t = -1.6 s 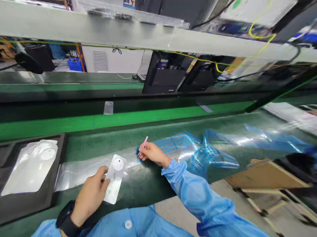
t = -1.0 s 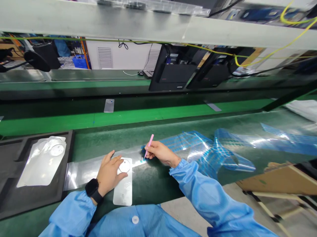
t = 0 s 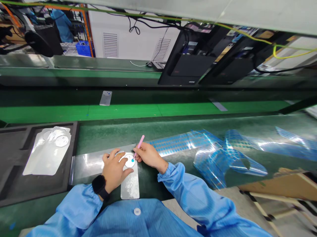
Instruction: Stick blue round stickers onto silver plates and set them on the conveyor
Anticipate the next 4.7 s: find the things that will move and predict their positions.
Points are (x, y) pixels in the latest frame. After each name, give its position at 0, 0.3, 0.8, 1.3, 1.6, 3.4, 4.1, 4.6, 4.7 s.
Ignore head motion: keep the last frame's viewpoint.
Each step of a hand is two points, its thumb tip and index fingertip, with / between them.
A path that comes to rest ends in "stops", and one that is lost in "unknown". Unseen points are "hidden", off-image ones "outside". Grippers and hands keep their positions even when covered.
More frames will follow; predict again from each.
pink tweezers: (140, 145) (138, 145) (138, 146) (138, 145) (138, 153) (127, 114) (117, 146) (121, 145) (135, 137)
silver plate: (130, 176) (130, 177) (130, 177) (130, 177) (131, 177) (125, 104) (103, 106) stops
silver plate: (54, 155) (54, 155) (54, 155) (54, 155) (54, 155) (54, 155) (54, 155) (34, 149) (18, 146)
blue round sticker: (133, 161) (132, 161) (133, 161) (132, 161) (133, 161) hidden (106, 102) stops
left hand: (131, 168)/(127, 161) (130, 168)/(128, 161) (130, 168)/(131, 164) (129, 168)/(131, 165) (130, 168)/(131, 163) outside (64, 148)/(49, 136) (48, 143)/(43, 139) (37, 142)/(30, 136)
right hand: (134, 149)/(135, 153) (133, 150)/(134, 153) (132, 151)/(134, 153) (133, 150)/(134, 153) (140, 158)/(136, 159) (125, 119)/(124, 119) (113, 151)/(115, 153) (118, 153)/(119, 152) (131, 144)/(131, 143)

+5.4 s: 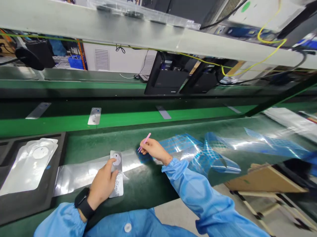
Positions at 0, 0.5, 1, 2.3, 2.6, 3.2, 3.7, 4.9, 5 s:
pink tweezers: (145, 142) (145, 143) (142, 143) (134, 151) (134, 151) (133, 152) (129, 173) (110, 110) (117, 103)
silver plate: (116, 174) (119, 178) (121, 180) (124, 181) (123, 181) (124, 181) (124, 180) (91, 123) (75, 112)
silver plate: (163, 113) (163, 113) (163, 113) (163, 113) (163, 113) (163, 113) (163, 113) (163, 113) (157, 119)
blue round sticker: hidden hidden (138, 151) (123, 162) (123, 162) (124, 162) (125, 163) (92, 114) (81, 109)
left hand: (114, 170)/(116, 160) (113, 175)/(113, 161) (118, 176)/(119, 165) (125, 178)/(123, 171) (125, 178)/(123, 171) (123, 179)/(126, 170) (123, 177)/(125, 168) (102, 163)/(101, 159) (97, 167)/(95, 162)
right hand: (138, 145)/(140, 146) (137, 147)/(140, 149) (137, 147)/(138, 148) (126, 155)/(129, 158) (127, 156)/(129, 158) (127, 156)/(128, 159) (132, 173)/(127, 172) (109, 115)/(109, 113) (114, 111)/(118, 107)

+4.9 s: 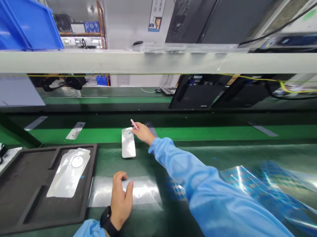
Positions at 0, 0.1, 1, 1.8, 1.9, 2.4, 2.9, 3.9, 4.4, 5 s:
pink tweezers: (134, 124) (141, 118) (156, 175) (171, 168) (171, 168) (169, 171) (159, 173) (158, 173) (158, 174) (160, 192)
silver plate: (128, 143) (116, 131) stops
silver plate: (151, 128) (150, 133) (141, 185) (149, 212) stops
blue round sticker: (129, 134) (120, 129) (120, 129) (120, 129) (120, 129) (120, 129) (120, 129) (120, 129) hidden hidden
blue round sticker: hidden hidden hidden hidden hidden (163, 188) (152, 191) stops
left hand: (127, 182)/(126, 176) (121, 184)/(120, 179) (139, 175)/(131, 158) (142, 198)/(146, 187) (142, 198)/(146, 188) (145, 200)/(147, 187) (146, 201)/(148, 187) (145, 201)/(149, 188) (144, 201)/(150, 192) (144, 200)/(149, 192)
right hand: (134, 130)/(133, 127) (137, 126)/(141, 122) (154, 181)/(155, 185) (163, 172)/(166, 175) (163, 172)/(166, 175) (159, 173)/(164, 178) (151, 176)/(155, 181) (151, 177)/(154, 181) (152, 177)/(153, 181) (162, 193)/(157, 194)

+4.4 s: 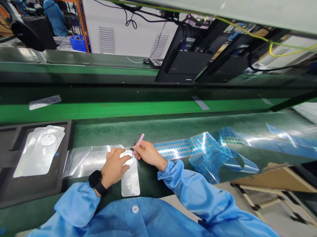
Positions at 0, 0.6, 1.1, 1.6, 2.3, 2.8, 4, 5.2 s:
pink tweezers: (139, 144) (139, 158) (133, 166) (133, 149) (147, 111) (153, 139) (140, 142) (137, 140)
silver plate: (130, 174) (131, 174) (131, 174) (126, 175) (33, 110) stops
silver plate: (39, 154) (39, 154) (39, 154) (39, 154) hidden hidden (130, 171) (130, 171)
blue round sticker: (132, 157) (132, 158) (133, 158) (133, 159) (112, 102) stops
left hand: (125, 166)/(131, 159) (125, 166)/(131, 159) (126, 166)/(129, 157) (127, 161)/(128, 152) unknown
right hand: (133, 147)/(134, 150) (141, 158)/(136, 159) (133, 166)/(131, 163) (135, 164)/(134, 153) (139, 112)/(139, 117) (144, 143)/(147, 144) (133, 145)/(136, 147) (131, 145)/(133, 148)

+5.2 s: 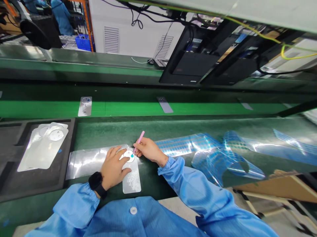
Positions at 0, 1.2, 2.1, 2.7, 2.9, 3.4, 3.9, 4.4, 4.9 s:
pink tweezers: (139, 140) (132, 163) (130, 121) (144, 98) (138, 123) (154, 140) (155, 145) (153, 143) (144, 145)
silver plate: (131, 171) (132, 171) (126, 139) (110, 107) stops
silver plate: (164, 105) (164, 105) (164, 105) (142, 102) (125, 134) (125, 168) (130, 172) (130, 174) (130, 175)
blue round sticker: (132, 156) (133, 155) (119, 124) (108, 101) stops
blue round sticker: hidden hidden hidden hidden hidden hidden hidden (143, 158) (133, 159)
left hand: (128, 169)/(130, 160) (128, 168)/(130, 158) (121, 157)/(116, 149) (116, 149)/(113, 148) (116, 140)/(107, 134) (122, 158)/(122, 144) (127, 163)/(129, 150) (129, 167)/(130, 153) (129, 167)/(131, 153)
right hand: (133, 145)/(135, 148) (135, 163)/(131, 160) (126, 128)/(125, 123) (145, 105)/(144, 107) (135, 130)/(133, 132) (148, 141)/(150, 146) (146, 148)/(149, 151) (144, 146)/(147, 150) (135, 147)/(138, 153)

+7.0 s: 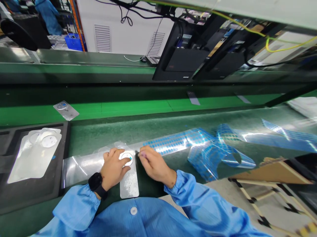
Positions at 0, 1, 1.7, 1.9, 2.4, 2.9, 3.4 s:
pink tweezers: (142, 155) (137, 153) (140, 112) (157, 130) (152, 139) (147, 134) (144, 138)
silver plate: (129, 175) (128, 178) (99, 100) stops
silver plate: (39, 156) (39, 156) (90, 156) (100, 156) (125, 156) (126, 162) (128, 164)
blue round sticker: (130, 159) (128, 160) (103, 95) stops
left hand: (127, 167)/(130, 162) (134, 164)/(131, 154) unknown
right hand: (140, 156)/(137, 158) (134, 159)/(131, 149) (135, 119)/(134, 122) (151, 129)/(150, 134) (143, 138)/(145, 141) (139, 138)/(143, 139) (137, 140)/(140, 144)

